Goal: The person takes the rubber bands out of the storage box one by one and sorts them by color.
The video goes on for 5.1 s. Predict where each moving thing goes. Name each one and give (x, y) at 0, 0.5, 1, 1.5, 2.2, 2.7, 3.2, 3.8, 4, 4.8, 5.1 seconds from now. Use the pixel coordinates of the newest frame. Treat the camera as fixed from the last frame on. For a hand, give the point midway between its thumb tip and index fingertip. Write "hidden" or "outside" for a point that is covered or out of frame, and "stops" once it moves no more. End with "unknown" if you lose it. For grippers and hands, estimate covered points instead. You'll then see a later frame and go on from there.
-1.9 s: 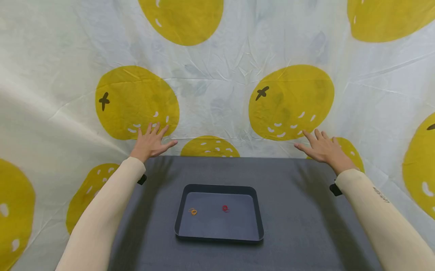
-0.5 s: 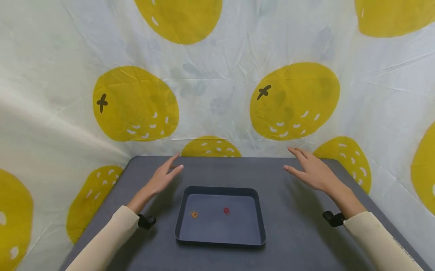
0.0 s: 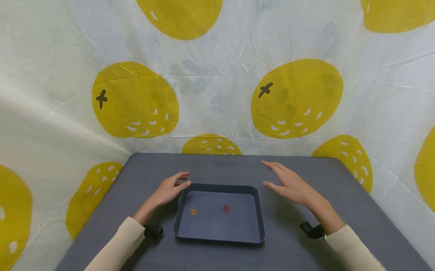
left hand: (195, 179) (197, 186) stops
right hand: (267, 174) (244, 181) (222, 190) (205, 194) (200, 200) (196, 211) (199, 212) (199, 212) (198, 212) (200, 208) (202, 206)

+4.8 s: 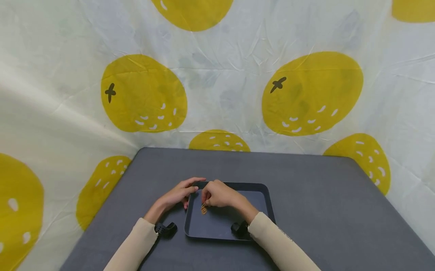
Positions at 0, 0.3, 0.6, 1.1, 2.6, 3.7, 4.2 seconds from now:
yellow rubber band: (204, 207) (206, 205) (209, 201) (227, 193) (285, 182) (291, 190) (291, 193)
right hand: (208, 205) (209, 203) (214, 199) (231, 194) (292, 184) (298, 191) (298, 194)

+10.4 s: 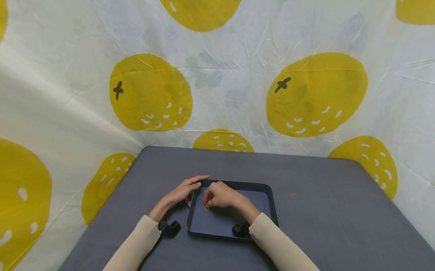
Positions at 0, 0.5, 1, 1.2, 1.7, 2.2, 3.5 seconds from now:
yellow rubber band: hidden hidden (206, 206) (207, 204) (216, 194) (240, 187) (289, 185)
right hand: (209, 207) (210, 207) (209, 205) (209, 203) (221, 196) (245, 190) (294, 185)

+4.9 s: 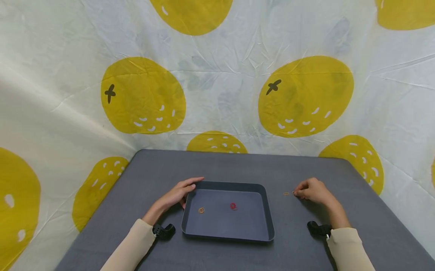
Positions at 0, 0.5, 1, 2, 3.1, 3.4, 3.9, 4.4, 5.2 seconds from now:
right hand: (300, 196) (300, 195) (300, 193) (277, 181) (219, 191) (210, 197) (207, 207) stops

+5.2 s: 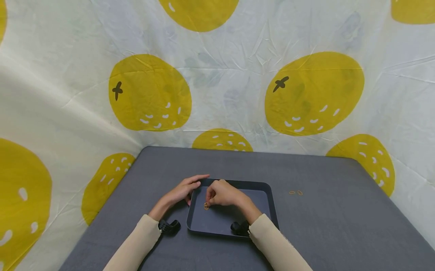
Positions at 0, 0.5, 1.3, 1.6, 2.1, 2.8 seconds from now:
yellow rubber band: (207, 205) (208, 200) (233, 183) (248, 182) (274, 182) (303, 188)
right hand: (211, 205) (214, 199) (239, 185) (255, 184) (280, 184) (309, 189)

